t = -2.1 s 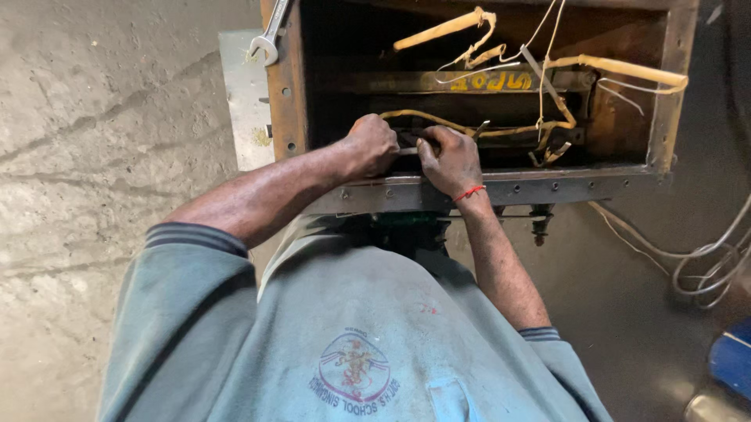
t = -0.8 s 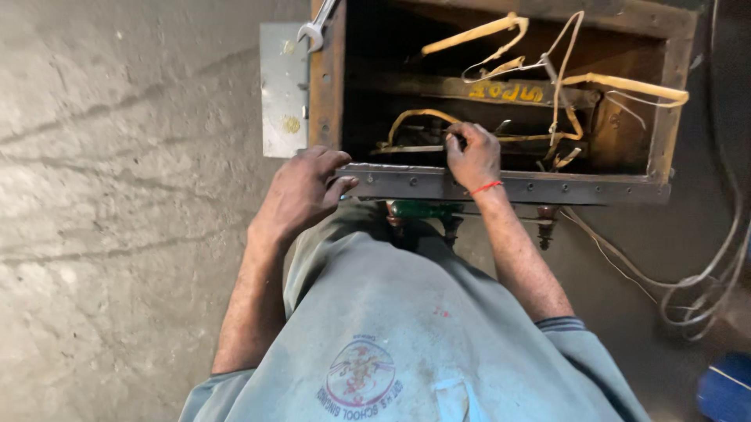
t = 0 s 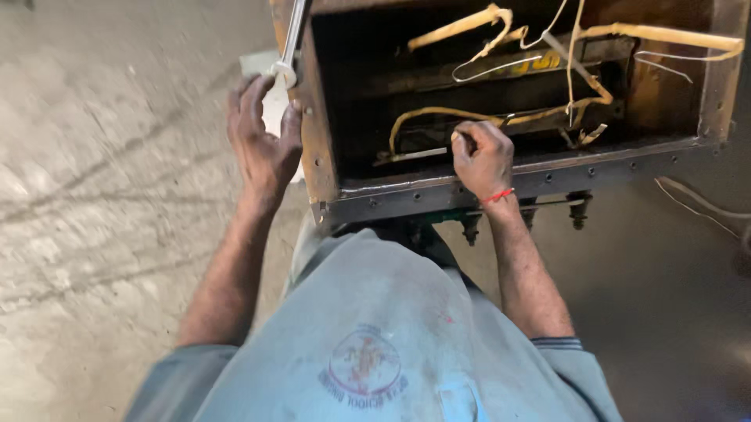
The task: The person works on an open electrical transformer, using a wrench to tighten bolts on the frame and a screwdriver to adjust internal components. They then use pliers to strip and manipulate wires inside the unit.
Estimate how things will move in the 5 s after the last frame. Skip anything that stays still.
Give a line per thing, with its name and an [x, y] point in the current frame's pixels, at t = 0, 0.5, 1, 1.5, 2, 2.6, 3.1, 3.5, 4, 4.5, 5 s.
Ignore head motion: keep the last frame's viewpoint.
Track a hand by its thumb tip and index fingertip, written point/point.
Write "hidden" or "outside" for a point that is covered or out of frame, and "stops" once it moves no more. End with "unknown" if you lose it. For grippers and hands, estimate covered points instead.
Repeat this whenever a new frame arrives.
left hand: [292, 111]/[268, 84] [343, 148]/[344, 123] [340, 143]/[341, 120] [353, 147]/[351, 130] [362, 175]/[362, 162] [454, 245]/[458, 235] [368, 333]/[372, 334] [339, 360]/[348, 354] [337, 376]/[340, 364] outside [554, 351]/[555, 341]
right hand: [455, 140]/[457, 137] [491, 146]/[494, 134] [481, 143]/[484, 137] [487, 145]/[493, 141] [482, 241]/[490, 239] [410, 381]/[407, 376] outside outside outside outside outside

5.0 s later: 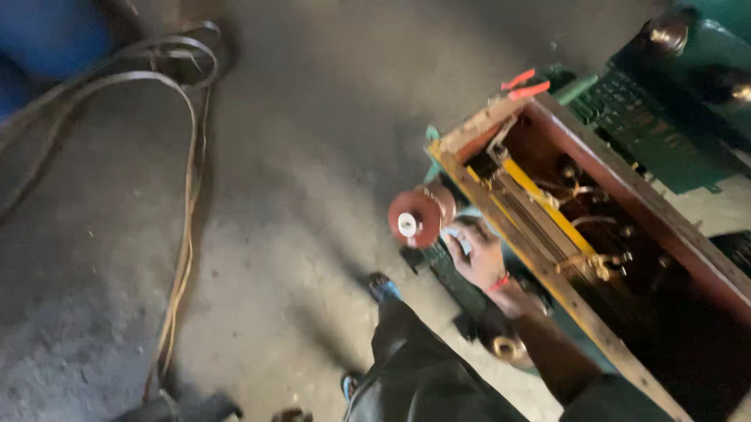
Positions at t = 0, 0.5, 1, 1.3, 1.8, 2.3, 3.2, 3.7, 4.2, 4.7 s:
red-handled pliers: [520, 87] [520, 87] [521, 90] [426, 80] outside outside outside outside outside outside
left hand: [304, 382]/[296, 382] [333, 318]/[322, 318] [338, 317]/[324, 318] [335, 293]/[324, 294] outside outside outside outside outside outside
right hand: [449, 237]/[452, 226] [506, 90]/[525, 89] [517, 92]/[535, 74] [413, 117]/[418, 87] outside outside outside outside outside outside

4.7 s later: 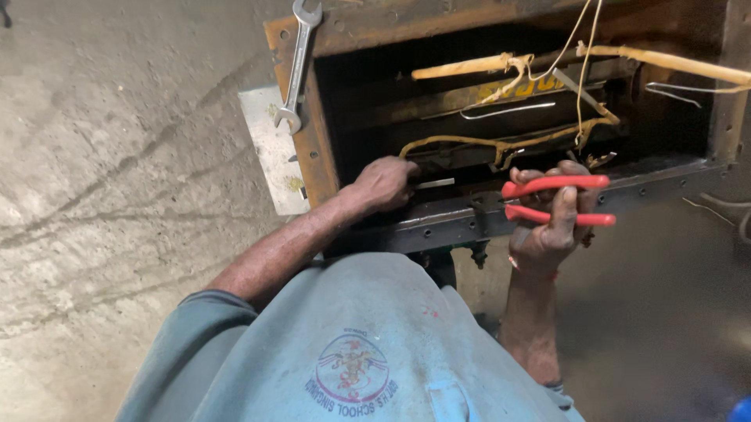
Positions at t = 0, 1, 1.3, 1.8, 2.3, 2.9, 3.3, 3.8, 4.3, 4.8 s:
red-handled pliers: [544, 202] [441, 133] [447, 125] [440, 127] [440, 131] [445, 125] [431, 126] [437, 132] [429, 138] [439, 140]
left hand: [410, 191]/[416, 173] [419, 175]/[430, 161] [406, 174]/[433, 142] [420, 171]/[425, 144] [425, 187]/[434, 167] [428, 185]/[437, 166] [412, 179]/[431, 156] [418, 84]/[438, 94] [437, 89]/[426, 105] [448, 85]/[446, 94]
right hand: [573, 188]/[569, 162] [433, 136]/[436, 71] [425, 118]/[426, 69] [421, 108]/[421, 93] [420, 112]/[423, 84] [429, 111]/[439, 75] [414, 115]/[436, 64] [419, 111]/[422, 87] [413, 126]/[411, 112] [426, 102]/[420, 102]

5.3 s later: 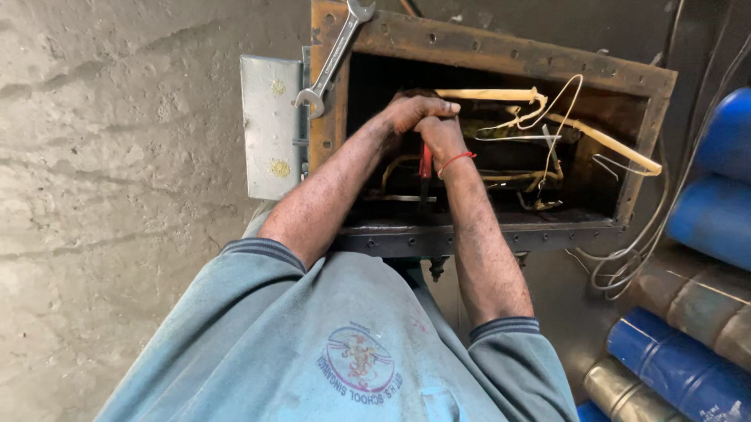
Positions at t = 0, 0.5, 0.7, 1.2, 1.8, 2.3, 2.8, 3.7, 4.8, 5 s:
red-handled pliers: [426, 155] [425, 156] [425, 156] [423, 154] [423, 158] [426, 157] [546, 245] [522, 283] [442, 131] [439, 136]
left hand: [452, 110]/[448, 111] [450, 113]/[444, 118] [448, 109]/[442, 117] [437, 98]/[442, 112] [439, 94]/[446, 111] [445, 84]/[449, 96] [454, 115]/[448, 125] [419, 190]/[417, 180] [431, 152]/[437, 150] [428, 152]/[438, 150]
right hand: [418, 126]/[418, 115] [426, 111]/[419, 112] [425, 114]/[419, 111] [423, 113]/[428, 108] [421, 113]/[427, 112] [428, 106]/[429, 91] [549, 245]/[546, 213] [518, 306]/[551, 257] [437, 118]/[424, 93] [431, 119]/[428, 110]

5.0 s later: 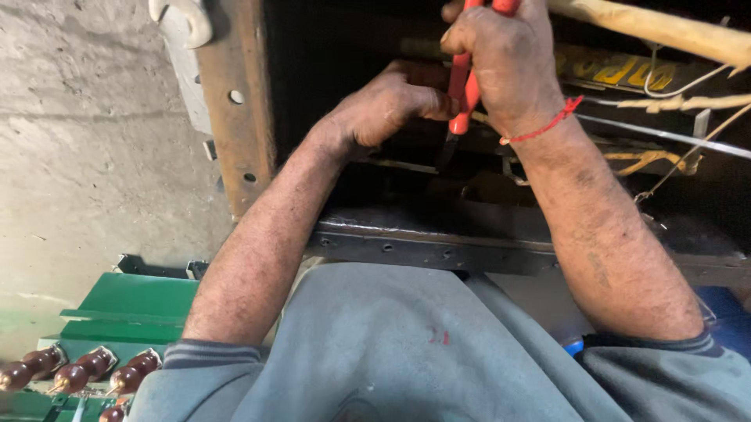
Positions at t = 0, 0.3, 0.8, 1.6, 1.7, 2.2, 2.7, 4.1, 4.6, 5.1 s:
red-handled pliers: [468, 80] [466, 79] [461, 82] [437, 80] [428, 71] [445, 94] [461, 84] [449, 83] [461, 70] [450, 73]
paper-wrapped lead wire with bare flat end: [405, 165] [406, 164] [393, 165] [394, 166] [391, 166] [390, 177] [418, 158] [404, 173] [411, 172] [411, 176]
left hand: [442, 107]/[467, 99] [437, 110]/[465, 98] [440, 113]/[460, 105] [456, 120]/[459, 78] [448, 112]/[451, 80] [454, 128]/[466, 105] [462, 141]/[440, 112] [421, 207]/[390, 171] [410, 202]/[404, 162] [415, 200]/[392, 176]
right hand: [459, 42]/[458, 21] [448, 38]/[473, 44] [442, 28]/[453, 36] outside/[418, 11] outside/[419, 16] [466, 35]/[436, 9] [482, 33]/[457, 7] [444, 15]/outside [497, 24]/outside [497, 39]/outside

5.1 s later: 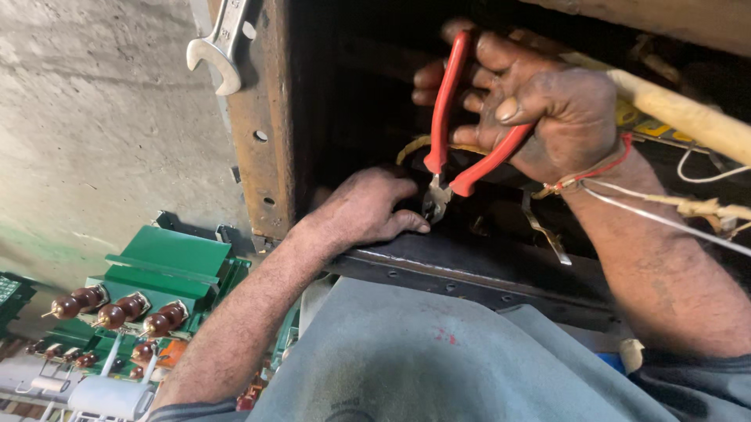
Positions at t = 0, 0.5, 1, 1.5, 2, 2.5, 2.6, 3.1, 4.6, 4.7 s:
red-handled pliers: [464, 138] [452, 132] [444, 124] [447, 127] [479, 117] [480, 119] [479, 116] [463, 119] [473, 121] [476, 128]
left hand: [424, 232]/[406, 203] [419, 225]/[406, 208] [395, 215]/[414, 206] [398, 217]/[409, 205] [415, 225]/[400, 201] [421, 216]/[407, 205] [420, 215]/[407, 204] [411, 217]/[405, 205] [412, 210]/[405, 205] [417, 214]/[407, 205]
right hand: [512, 118]/[449, 39] [453, 94]/[435, 63] [409, 65]/[447, 34] [415, 78]/[459, 20] [507, 130]/[492, 4] [516, 124]/[483, 50] [516, 117]/[490, 61] [459, 106]/[453, 25] [490, 112]/[471, 32] [501, 115]/[477, 30]

